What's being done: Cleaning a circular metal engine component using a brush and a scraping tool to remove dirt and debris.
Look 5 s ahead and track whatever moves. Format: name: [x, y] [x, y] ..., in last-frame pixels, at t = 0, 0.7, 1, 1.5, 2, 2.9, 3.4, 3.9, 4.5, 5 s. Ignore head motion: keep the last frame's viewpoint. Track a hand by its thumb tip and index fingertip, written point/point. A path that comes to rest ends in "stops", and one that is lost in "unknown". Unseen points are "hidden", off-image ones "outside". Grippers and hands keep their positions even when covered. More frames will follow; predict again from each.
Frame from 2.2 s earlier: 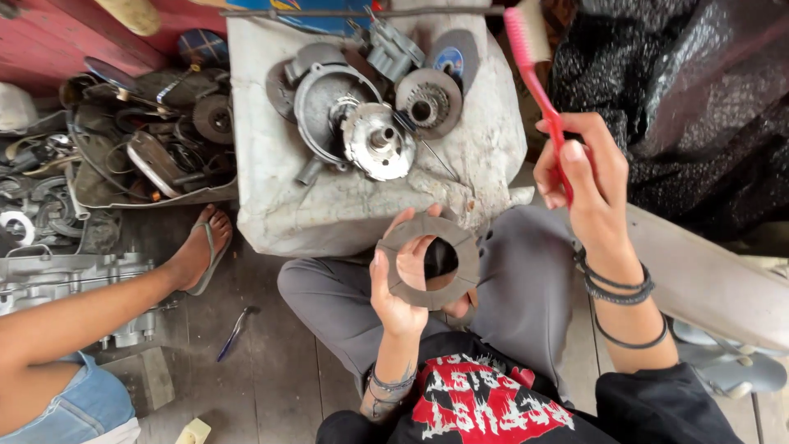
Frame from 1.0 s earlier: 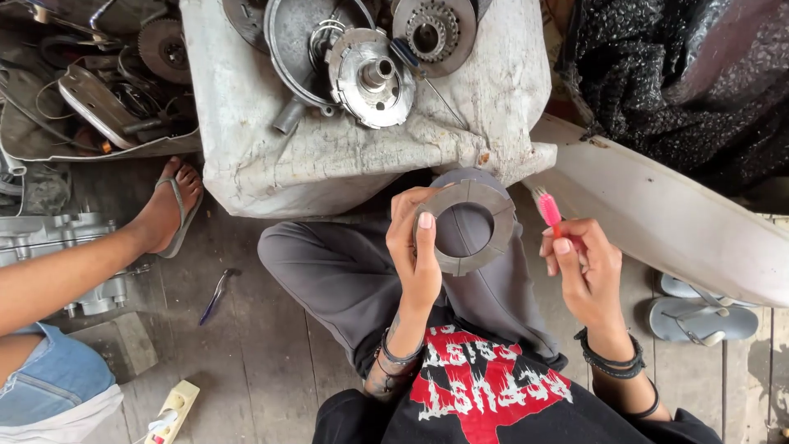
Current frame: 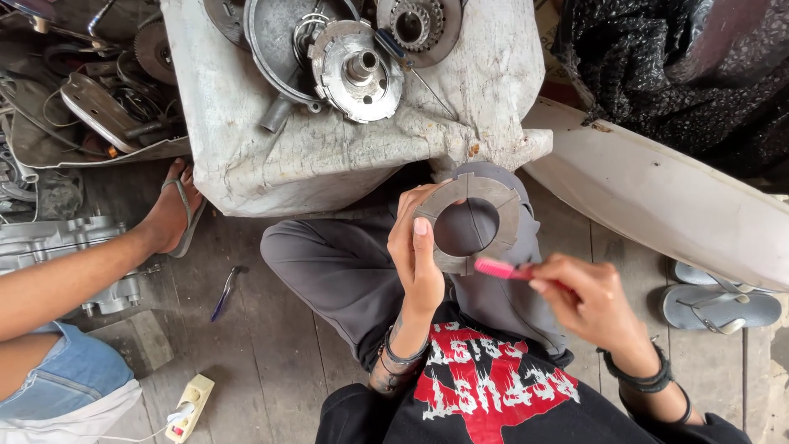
grey ring-shaped clutch plate: [467, 224] [475, 232] [492, 241] [491, 243] [488, 242] [510, 197] [519, 174] [522, 193] [534, 197] [547, 207]
red-pink toothbrush: [536, 275] [591, 230] [588, 217] [592, 187] [587, 217] [618, 249] [599, 210] [561, 264] [572, 252] [552, 297]
left hand: [417, 216]/[458, 192] [434, 222]/[467, 240] [467, 225]/[474, 212] [465, 221]/[474, 223] [451, 217]/[477, 221] [420, 198]/[478, 156] [461, 181]/[487, 98] [475, 235]/[498, 127] [506, 264]/[513, 148] [539, 301]/[545, 183]
right hand: [533, 275]/[528, 279] [587, 224]/[574, 229] [540, 225]/[561, 230] [515, 214]/[554, 203] [531, 253]/[560, 228] [642, 246]/[610, 206] [594, 229]/[622, 192] [549, 260]/[543, 245] [562, 244]/[559, 228] [533, 290]/[549, 281]

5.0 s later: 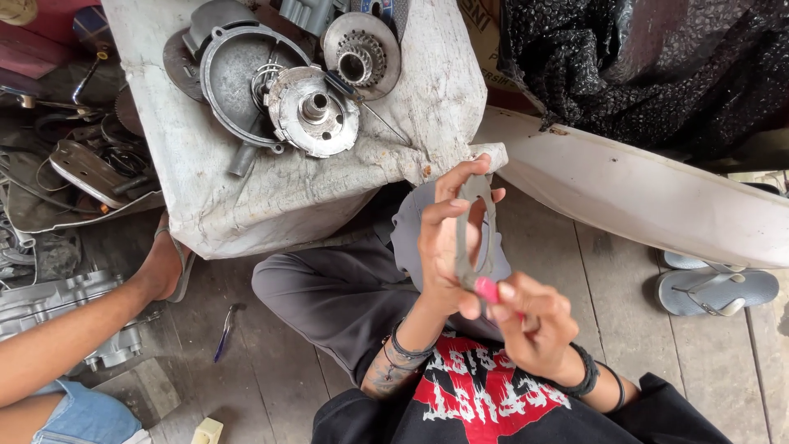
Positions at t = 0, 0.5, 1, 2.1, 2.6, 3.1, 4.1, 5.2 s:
grey ring-shaped clutch plate: [475, 231] [485, 228] [472, 228] [489, 240] [477, 237] [473, 234] [474, 234] [439, 230]
red-pink toothbrush: [509, 308] [509, 282] [501, 285] [524, 251] [516, 257] [537, 248] [500, 275] [507, 302]
left hand: [480, 321]/[470, 209] [468, 301]/[486, 179] [444, 294]/[473, 175] [445, 292]/[514, 176] [421, 274]/[527, 217] [402, 255]/[492, 165] [407, 277]/[490, 167] [389, 261]/[436, 165]
right hand: [494, 303]/[502, 294] [506, 271]/[501, 262] [490, 278]/[483, 269] [514, 241]/[515, 226] [505, 248]/[501, 235] [532, 251]/[531, 228] [483, 267]/[476, 260] [485, 300]/[480, 288]

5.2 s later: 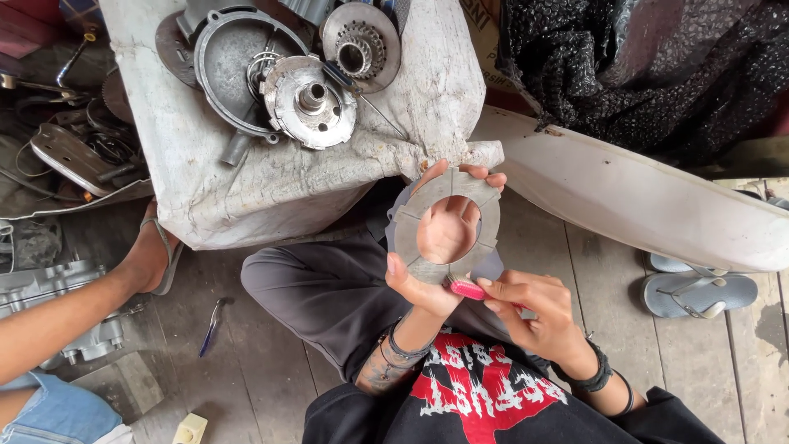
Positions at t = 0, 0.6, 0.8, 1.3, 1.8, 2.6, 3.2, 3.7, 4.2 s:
grey ring-shaped clutch plate: [446, 227] [462, 237] [448, 231] [460, 235] [442, 229] [460, 237] [468, 238] [464, 235] [469, 244]
red-pink toothbrush: [508, 303] [555, 238] [529, 267] [554, 251] [504, 307] [551, 249] [562, 229] [490, 280] [511, 252]
left hand: [395, 255]/[445, 163] [409, 259]/[478, 179] [394, 255]/[449, 170] [405, 254]/[469, 174] [397, 260]/[431, 164] [405, 255]/[469, 175] [419, 260]/[488, 177] [439, 277]/[457, 181] [444, 303]/[468, 180]
right hand: [486, 300]/[482, 288] [534, 233]/[543, 221] [509, 259]/[511, 250] [532, 248]/[542, 239] [484, 302]/[479, 292] [534, 241]/[539, 231] [544, 217]/[551, 210] [477, 263]/[459, 250] [498, 243]/[494, 221]

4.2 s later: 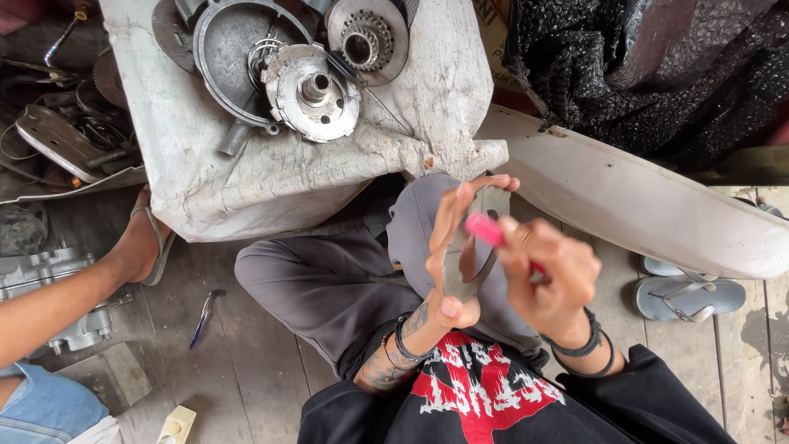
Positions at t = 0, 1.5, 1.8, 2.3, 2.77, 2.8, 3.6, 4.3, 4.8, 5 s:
grey ring-shaped clutch plate: [476, 244] [437, 226] [445, 230] [428, 240] [378, 255] [377, 254] [384, 229] [370, 227] [434, 240] [451, 241]
red-pink toothbrush: [515, 253] [511, 309] [552, 249] [574, 251] [501, 77] [456, 48] [315, 169] stops
blue-handled screwdriver: [366, 88] [366, 88] [366, 88] [366, 88] [366, 88] [366, 88] [366, 88] [357, 66] [627, 298] [601, 314]
left hand: [448, 305]/[476, 178] [382, 255]/[427, 159] [394, 256]/[439, 164] [364, 261]/[418, 160] [323, 257]/[364, 187] [325, 255]/[362, 185] [344, 211]/[347, 199] [321, 241]/[331, 206] [374, 249]/[407, 180] [405, 259]/[425, 184]
right hand: [504, 244]/[499, 221] [491, 300]/[481, 289] [538, 234]/[541, 229] [595, 241]/[623, 226] [503, 98]/[496, 65] [461, 74]/[465, 18] [380, 85]/[373, 56] [401, 69]/[372, 40] [502, 202]/[503, 193] [513, 231]/[525, 216]

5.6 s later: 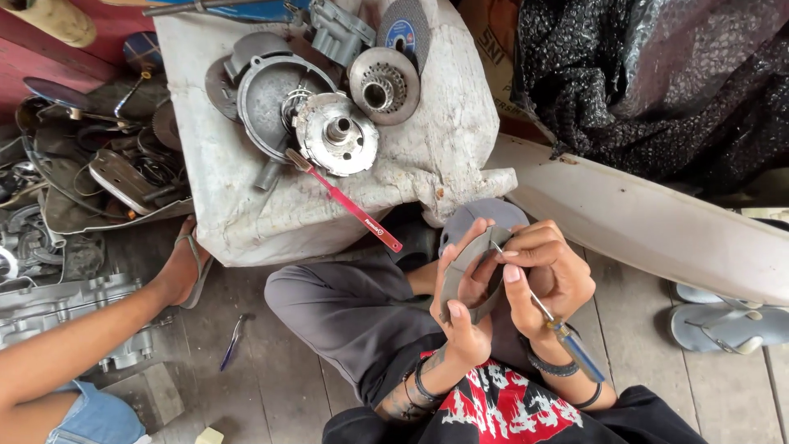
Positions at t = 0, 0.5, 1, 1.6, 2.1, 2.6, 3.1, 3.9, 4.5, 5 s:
grey ring-shaped clutch plate: [477, 274] [478, 277] [480, 281] [477, 282] [477, 281] [479, 276] [473, 273] [485, 248] stops
blue-handled screwdriver: [551, 318] [548, 305] [543, 309] [544, 312] [537, 318] [538, 322] [535, 313] [527, 313] stops
left hand: [457, 300]/[450, 245] [465, 309]/[463, 251] [464, 309]/[465, 257] [466, 314]/[460, 267] [462, 312]/[453, 266] [464, 302]/[456, 255] [459, 299]/[452, 251] [461, 248]/[476, 207] [466, 249]/[479, 207] [462, 254]/[480, 208]
right hand: [507, 266]/[509, 264] [507, 251]/[507, 254] [511, 252]/[511, 252] [496, 255]/[502, 258] [490, 256]/[495, 262] [493, 254]/[498, 268] [486, 245]/[492, 253] [478, 243]/[484, 249] stops

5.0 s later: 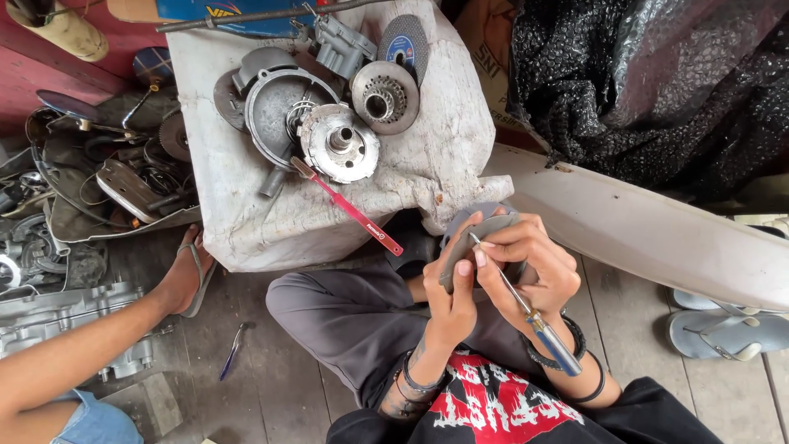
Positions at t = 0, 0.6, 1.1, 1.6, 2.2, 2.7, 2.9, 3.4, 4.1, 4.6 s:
left hand: [461, 257]/[478, 213] [463, 255]/[476, 212] [475, 248]/[480, 217] [478, 259]/[485, 222] [482, 250]/[487, 216] [479, 252]/[486, 215] [474, 260]/[482, 221] [470, 260]/[481, 221] stops

